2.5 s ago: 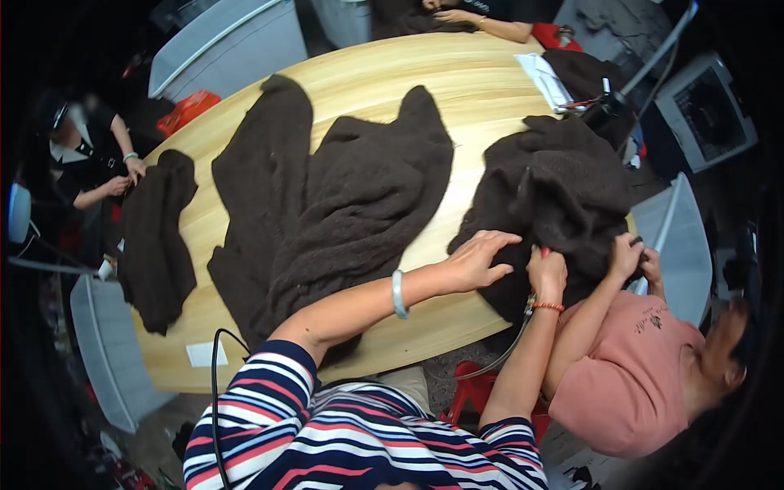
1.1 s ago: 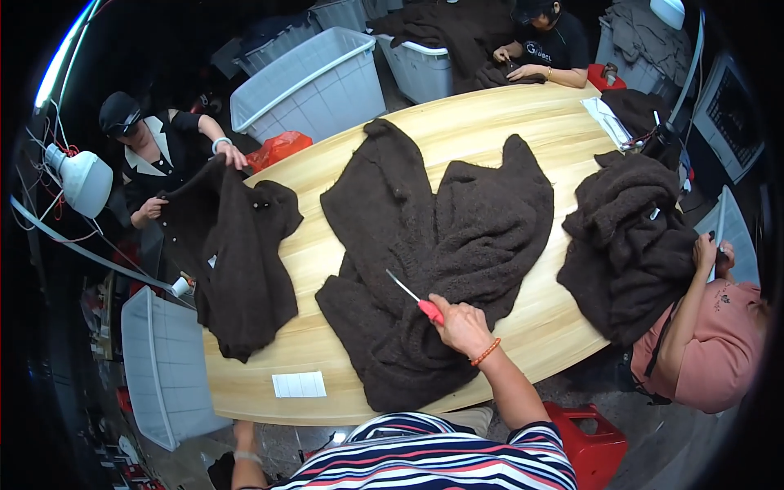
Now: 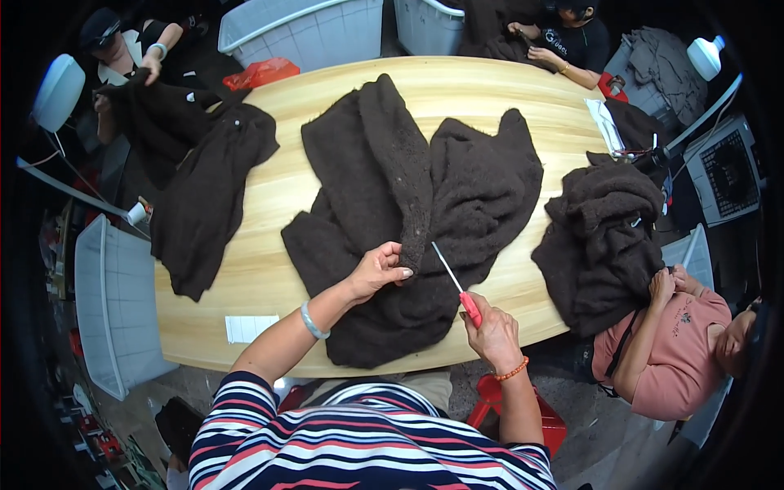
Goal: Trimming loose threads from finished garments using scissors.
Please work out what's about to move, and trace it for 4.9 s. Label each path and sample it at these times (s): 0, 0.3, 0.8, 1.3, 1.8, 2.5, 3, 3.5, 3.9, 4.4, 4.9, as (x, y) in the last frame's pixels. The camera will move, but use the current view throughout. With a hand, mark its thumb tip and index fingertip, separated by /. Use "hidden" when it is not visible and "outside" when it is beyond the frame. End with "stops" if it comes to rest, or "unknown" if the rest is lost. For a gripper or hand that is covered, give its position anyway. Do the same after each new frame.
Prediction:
red-handled tool with long metal tip: (466, 299) (450, 343) (452, 327) (458, 304) (446, 280) (418, 240) (437, 274) (433, 275) (413, 272) (499, 260) (495, 299)
dark brown knit cardigan: (374, 196) (370, 200) (370, 204) (368, 194) (361, 187) (356, 178) (356, 187) (347, 184) (356, 187) (368, 207) (379, 206)
dark brown knit cardigan: (484, 184) (484, 184) (484, 184) (484, 184) (484, 184) (484, 184) (484, 184) (484, 184) (484, 184) (495, 192) (500, 210)
left hand: (410, 269)/(410, 256) (414, 273)/(415, 271) (410, 274)/(410, 279) (394, 212)/(387, 217) (385, 216)/(380, 222) (369, 197)/(368, 198) (393, 218)/(389, 217) (251, 106)/(249, 103) (376, 275)/(383, 263) (314, 244)/(316, 245) (343, 260)/(341, 254)
right hand: (466, 316)/(471, 295) (458, 355)/(461, 341) (461, 344)/(463, 332) (465, 321)/(466, 305) (456, 298)/(461, 286) (430, 255)/(440, 251) (446, 290)/(453, 284) (440, 294)/(442, 279) (417, 291)/(413, 271) (497, 275)/(503, 259) (495, 309)/(492, 294)

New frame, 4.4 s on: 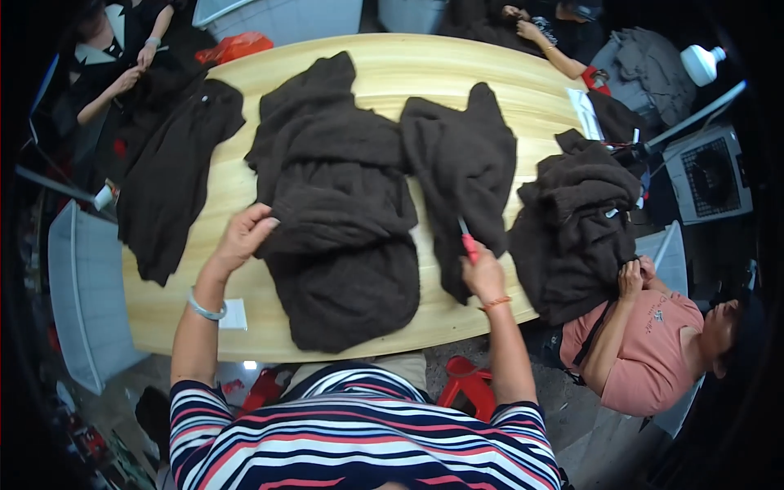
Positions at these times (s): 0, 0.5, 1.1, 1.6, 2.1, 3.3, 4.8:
red-handled tool with long metal tip: (468, 241) (462, 281) (418, 318) (426, 325) (420, 329) (414, 324) (417, 335)
dark brown knit cardigan: (331, 184) (344, 182) (331, 190) (326, 200) stops
dark brown knit cardigan: (466, 171) (466, 195) stops
left hand: (275, 222)/(277, 222) (306, 238)/(305, 232) (328, 298)/(335, 284) (343, 312)/(341, 305) (388, 278)/(376, 237) (362, 294)/(354, 266) (369, 267)/(359, 257)
right hand: (465, 257)/(471, 241) (462, 291)/(460, 275) (422, 336)/(425, 321) (432, 344)/(434, 324) (424, 345)/(428, 328) (420, 343)/(425, 328) (420, 354)/(427, 342)

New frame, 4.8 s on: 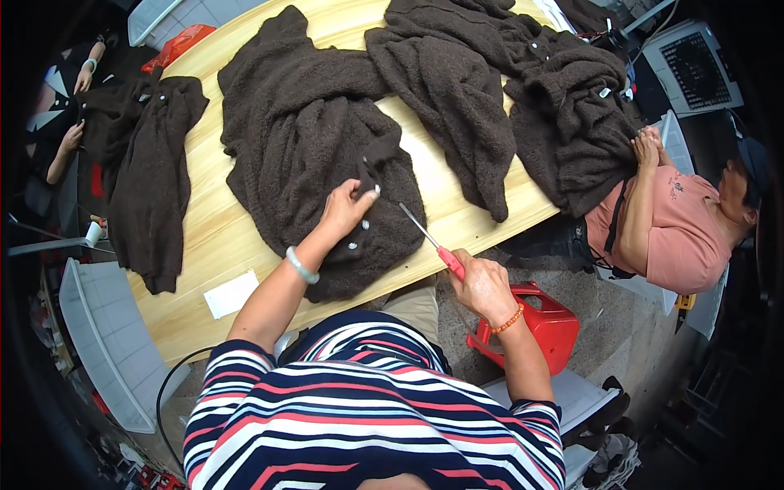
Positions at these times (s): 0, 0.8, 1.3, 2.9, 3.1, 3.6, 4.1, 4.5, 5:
red-handled tool with long metal tip: (443, 254) (422, 275) (412, 301) (416, 280) (413, 285) (407, 299) (421, 286) (406, 313) (435, 267)
left hand: (374, 197)/(361, 191) (355, 227)/(351, 232) (346, 246)/(338, 246) (349, 249)/(341, 249) (351, 249)/(342, 249) (355, 242)/(350, 241) (357, 249)/(346, 245) (352, 242)/(352, 240) (372, 217)/(356, 198)
right hand: (452, 273)/(456, 258) (437, 293)/(438, 285) (432, 314)/(430, 301) (438, 291)/(443, 286) (436, 293)/(441, 288) (431, 304)/(435, 297) (441, 296)/(444, 288) (432, 311)/(435, 307) (451, 284)/(455, 275)

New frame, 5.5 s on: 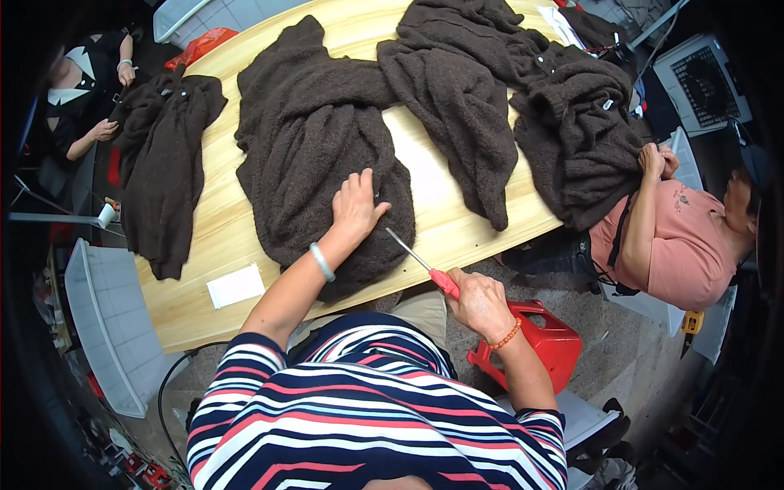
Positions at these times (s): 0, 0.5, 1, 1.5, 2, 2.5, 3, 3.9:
red-handled tool with long metal tip: (435, 276) (437, 262) (409, 293) (414, 269) (422, 256) (404, 242) (398, 236) (508, 243)
dark brown knit cardigan: (316, 147) (309, 152) (318, 153) (318, 145) (306, 143) (174, 210) (103, 268) (168, 220)
left hand: (381, 203)/(367, 177) (368, 216)/(357, 207) (332, 269)/(325, 260) (267, 216)/(263, 218) (241, 177)/(240, 167) unknown
right hand: (449, 289)/(455, 284) (447, 282)/(454, 274) (430, 305)/(432, 297) (429, 286)/(429, 274) (433, 273)/(435, 262) (416, 258)/(422, 246) (415, 250)/(417, 240) (507, 254)/(513, 248)

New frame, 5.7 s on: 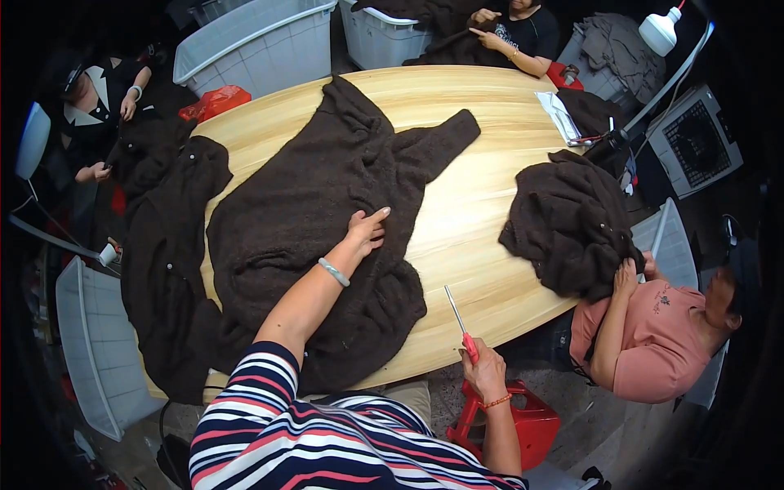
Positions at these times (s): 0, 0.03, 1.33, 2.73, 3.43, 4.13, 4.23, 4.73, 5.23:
red-handled tool with long metal tip: (467, 339) (468, 339) (440, 314) (399, 387) (391, 388) (391, 385) (393, 390) (387, 370) (372, 357)
dark brown knit cardigan: (318, 202) (320, 202) (329, 207) (300, 259) (298, 267) (302, 271) (303, 270) (301, 262) (306, 262)
left hand: (388, 211)/(368, 212) (389, 209)/(373, 210) (326, 219)/(328, 205) (305, 327)/(309, 317) (320, 335)/(319, 334) (319, 333)/(320, 326) (318, 338)/(320, 331) (295, 284)/(296, 279) (302, 300)/(304, 298)
right hand: (463, 351)/(469, 342) (464, 352)/(470, 343) (444, 323)/(447, 302) (407, 399)/(409, 386) (401, 396)/(404, 385) (403, 399)/(406, 389) (407, 403)/(409, 392) (396, 382)/(397, 372) (381, 370)/(391, 364)

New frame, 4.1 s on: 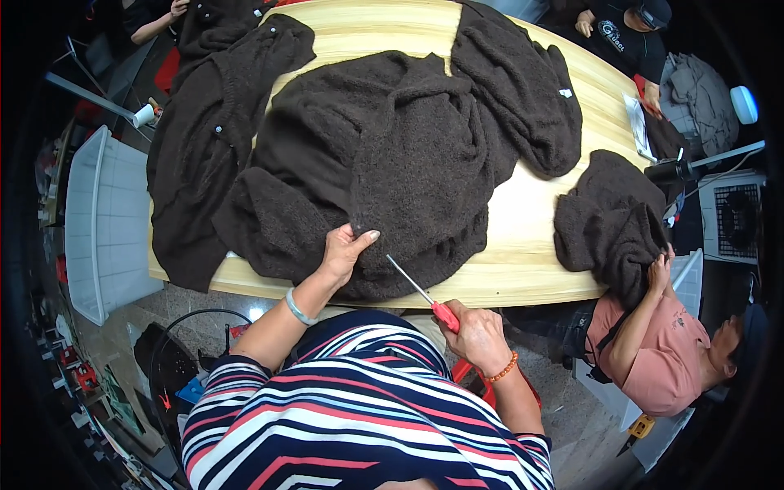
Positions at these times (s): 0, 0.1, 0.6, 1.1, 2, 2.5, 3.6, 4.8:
red-handled tool with long metal tip: (439, 307) (437, 314) (443, 289) (432, 271) (435, 300) (432, 229) (404, 231) (494, 208)
dark brown knit cardigan: (386, 159) (388, 158) (385, 151) (393, 151) (392, 156) (386, 153) (371, 157) (402, 139)
left hand: (374, 232)/(377, 225) (372, 238)/(375, 231) (367, 173)/(369, 169) (371, 191)/(373, 190) (374, 223)/(372, 225) (403, 186)/(418, 174) (392, 252)/(378, 243) (450, 232)/(469, 200)
right hand: (446, 326)/(451, 316) (447, 332)/(452, 320) (448, 305)/(453, 294) (438, 287)/(448, 284) (444, 315)/(449, 306) (442, 248)/(443, 214) (402, 253)/(398, 221) (484, 215)/(488, 214)

